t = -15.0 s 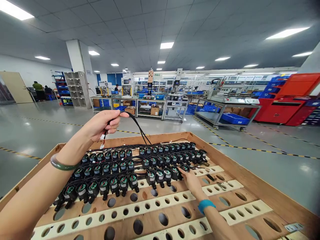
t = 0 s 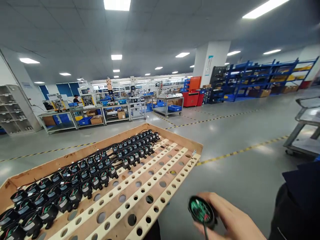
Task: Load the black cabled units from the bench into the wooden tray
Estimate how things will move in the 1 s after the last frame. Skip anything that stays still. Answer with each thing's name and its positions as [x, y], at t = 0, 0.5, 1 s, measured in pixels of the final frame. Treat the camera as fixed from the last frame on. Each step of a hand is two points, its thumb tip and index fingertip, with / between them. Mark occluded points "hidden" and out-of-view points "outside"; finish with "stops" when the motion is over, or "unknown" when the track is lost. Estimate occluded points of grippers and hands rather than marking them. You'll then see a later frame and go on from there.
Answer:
black cabled unit: [202, 211] [179, 142] [155, 141]
right hand: [193, 205]/[193, 196] [178, 135]/[179, 137] [154, 141]/[157, 141]

